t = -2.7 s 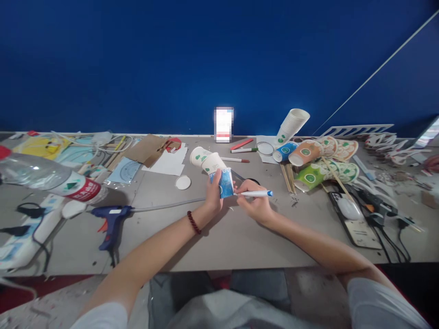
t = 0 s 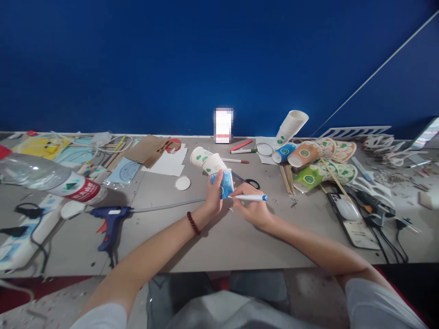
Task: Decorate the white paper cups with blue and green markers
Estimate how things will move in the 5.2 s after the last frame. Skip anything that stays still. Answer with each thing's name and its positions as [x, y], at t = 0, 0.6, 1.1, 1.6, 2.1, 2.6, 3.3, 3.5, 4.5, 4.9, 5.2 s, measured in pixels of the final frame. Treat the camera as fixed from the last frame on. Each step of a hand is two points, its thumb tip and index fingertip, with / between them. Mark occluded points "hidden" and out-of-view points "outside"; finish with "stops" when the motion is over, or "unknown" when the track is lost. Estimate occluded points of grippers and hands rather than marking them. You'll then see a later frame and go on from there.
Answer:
white marker with blue end: [249, 197] [249, 195] [252, 191] [254, 189] [253, 191] [250, 193] [250, 194] [252, 192] [256, 180] stops
right hand: [234, 197]/[231, 199] [234, 195]/[232, 196] [237, 191]/[234, 193] [238, 190]/[235, 193] [237, 192]/[235, 194] [235, 192]/[232, 195] [235, 194]/[232, 196] [236, 194]/[234, 196] [236, 180]/[236, 180] stops

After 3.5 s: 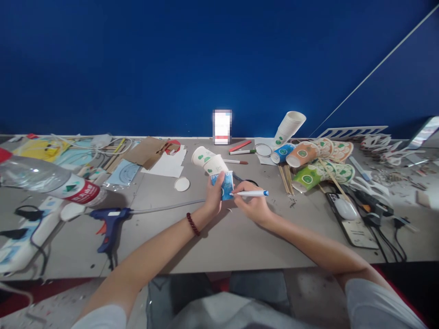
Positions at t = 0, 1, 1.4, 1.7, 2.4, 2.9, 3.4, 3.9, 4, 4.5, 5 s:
white marker with blue end: [250, 193] [254, 181] [254, 182] [257, 182] [254, 183] [255, 184] [253, 184] [255, 183] [252, 185] [255, 184] [256, 185]
right hand: [235, 194]/[233, 196] [235, 181]/[235, 181] [237, 182]/[237, 183] stops

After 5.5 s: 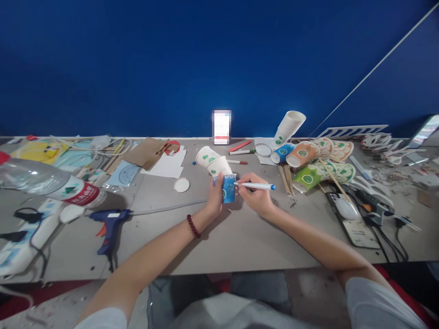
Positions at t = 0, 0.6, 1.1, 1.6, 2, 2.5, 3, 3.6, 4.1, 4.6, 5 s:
curved chain of paper cups with blue-colored end: [222, 172] [223, 172] [223, 171] [223, 172] [223, 172] [223, 172] [222, 172] [227, 176] [229, 177] stops
white marker with blue end: [256, 186] [255, 186] [255, 187] [254, 189] [251, 189] [256, 188] [258, 186] [268, 185] [261, 180] [265, 183] [267, 187]
left hand: [225, 170]/[227, 176] [225, 169]/[226, 176] [225, 170]/[227, 176] [225, 170]/[226, 175] [225, 170]/[226, 174] [224, 169]/[227, 176] [222, 168]/[228, 175] [220, 167]/[235, 178] [221, 168]/[235, 176] [216, 170]/[236, 178] [221, 173]/[237, 180]
right hand: [239, 184]/[238, 186] [240, 185]/[238, 187] [240, 185]/[237, 188] [238, 186]/[236, 189] [236, 187]/[233, 188] [239, 186]/[237, 187] [240, 185]/[239, 187] [247, 180]/[248, 180] [248, 175]/[241, 172] [251, 176]/[244, 172] [250, 179]/[243, 174]

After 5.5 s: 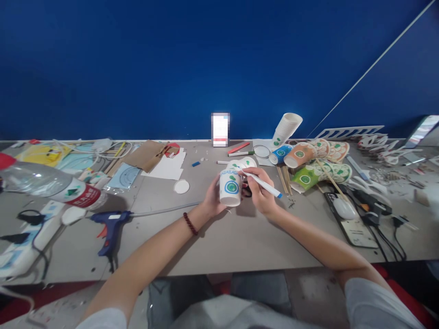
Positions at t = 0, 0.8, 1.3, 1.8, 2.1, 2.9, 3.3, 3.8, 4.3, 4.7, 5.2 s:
curved chain of paper cups with blue-colored end: [233, 180] [228, 175] [231, 169] [234, 163] [235, 162] [235, 164] [233, 164] [228, 170] stops
white marker with blue end: [263, 184] [251, 186] [261, 175] [271, 175] [271, 175] [266, 172] [262, 173] [253, 187] stops
left hand: [222, 172]/[237, 177] [218, 167]/[234, 167] [226, 172]/[216, 162] [233, 183]/[222, 162] [233, 184]/[224, 162] [231, 181]/[227, 163] [226, 176]/[223, 164] [223, 172]/[223, 169] [219, 168]/[231, 173] [222, 170]/[225, 170] [223, 171]/[224, 169]
right hand: [249, 176]/[242, 173] [229, 200]/[235, 172] [244, 180]/[249, 165] [257, 162]/[253, 163] [257, 162]/[253, 164] [251, 171]/[254, 163] [246, 179]/[251, 163] [240, 192]/[239, 175] [237, 180]/[238, 184] [237, 179]/[239, 189] [237, 178]/[241, 189]

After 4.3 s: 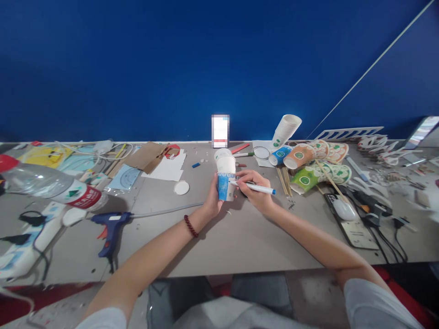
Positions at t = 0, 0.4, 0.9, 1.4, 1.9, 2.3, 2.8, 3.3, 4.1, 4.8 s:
left hand: [219, 169]/[231, 175] [222, 171]/[225, 171] [223, 172]/[224, 170] [224, 172]/[223, 169] [223, 172]/[222, 169] [224, 173]/[222, 169] [225, 173]/[222, 169] [225, 173]/[222, 170] [229, 177]/[219, 168] [246, 192]/[221, 168]
right hand: [237, 181]/[238, 185] [237, 180]/[239, 190] [237, 179]/[241, 190] [239, 179]/[241, 190] [237, 182]/[242, 195] [238, 180]/[242, 191] [240, 177]/[239, 185] [237, 181]/[241, 192] [242, 177]/[241, 182] [241, 177]/[244, 184]

